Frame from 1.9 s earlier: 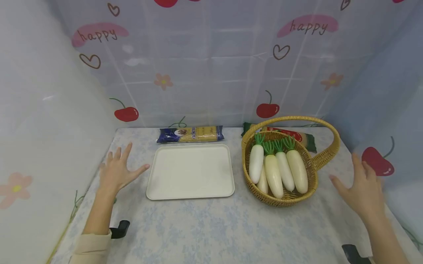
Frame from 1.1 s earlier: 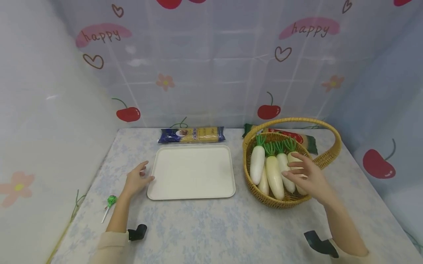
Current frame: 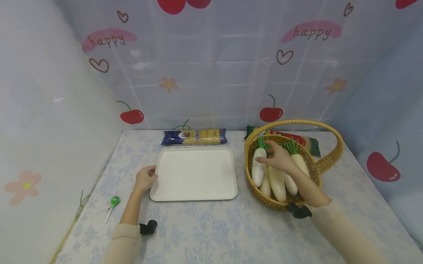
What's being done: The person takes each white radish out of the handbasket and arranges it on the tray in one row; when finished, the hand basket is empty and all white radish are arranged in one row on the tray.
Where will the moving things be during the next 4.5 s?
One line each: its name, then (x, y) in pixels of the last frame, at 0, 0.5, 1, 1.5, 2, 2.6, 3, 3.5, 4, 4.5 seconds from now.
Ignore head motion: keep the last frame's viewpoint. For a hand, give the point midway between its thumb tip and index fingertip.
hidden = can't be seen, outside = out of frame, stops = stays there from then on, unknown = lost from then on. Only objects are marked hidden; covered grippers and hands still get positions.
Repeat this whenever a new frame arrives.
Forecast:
cream-colored radish with green leaves: (276, 178) (276, 178) (277, 179) (279, 175) (272, 193) (239, 198) (220, 190) (196, 180) (180, 179) (175, 175)
right hand: (263, 150) (273, 161) (275, 164) (280, 158) (270, 175) (238, 179) (219, 174) (197, 166) (182, 166) (179, 164)

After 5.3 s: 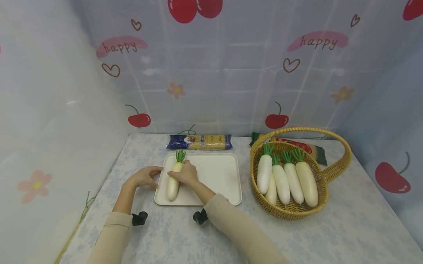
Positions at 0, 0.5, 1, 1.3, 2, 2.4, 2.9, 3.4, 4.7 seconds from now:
right hand: (178, 167) (176, 168) (178, 169) (181, 168) (193, 166) (204, 171) (227, 183) (262, 173) (268, 160)

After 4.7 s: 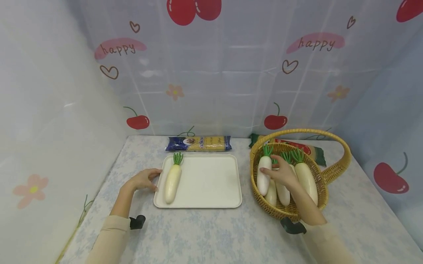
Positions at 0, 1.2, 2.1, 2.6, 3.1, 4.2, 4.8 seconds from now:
bright white radish with green leaves: (264, 175) (269, 172) (275, 188) (266, 207) (243, 211) (209, 184) (193, 180)
right hand: (268, 161) (273, 157) (280, 170) (267, 188) (245, 192) (212, 170) (196, 167)

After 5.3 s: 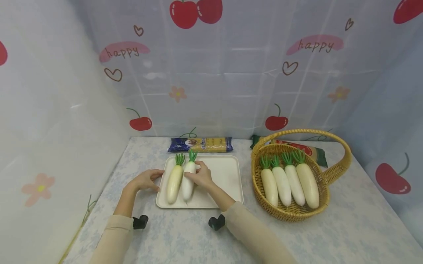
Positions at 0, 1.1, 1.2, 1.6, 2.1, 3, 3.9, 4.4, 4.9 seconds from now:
right hand: (192, 167) (190, 171) (190, 172) (192, 173) (199, 176) (218, 186) (269, 181) (301, 167) (307, 167)

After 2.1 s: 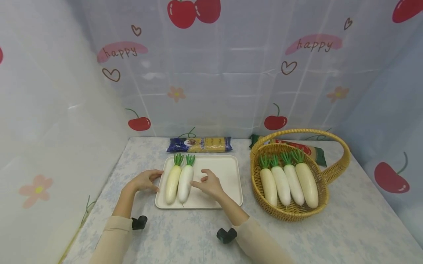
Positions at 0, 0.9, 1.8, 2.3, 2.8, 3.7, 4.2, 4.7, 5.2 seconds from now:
large cream-colored radish with green leaves: (307, 185) (307, 185) (307, 185) (307, 185) (307, 185) (307, 184) (303, 177) (295, 183) (283, 196)
right hand: (198, 176) (217, 187) (268, 181) (300, 166) (306, 167) (306, 170) (306, 162) (298, 167) (285, 178)

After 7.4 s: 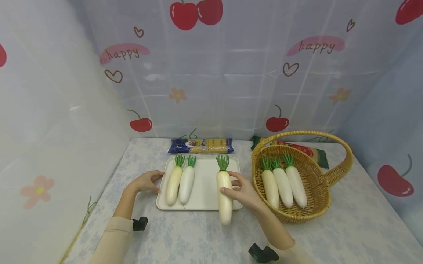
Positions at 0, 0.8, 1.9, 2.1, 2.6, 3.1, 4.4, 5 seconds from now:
large cream-colored radish with green leaves: (225, 196) (209, 183) (198, 183) stops
right hand: (225, 180) (212, 170) (202, 171) (201, 171) (202, 171) (201, 172) (202, 175) (206, 176)

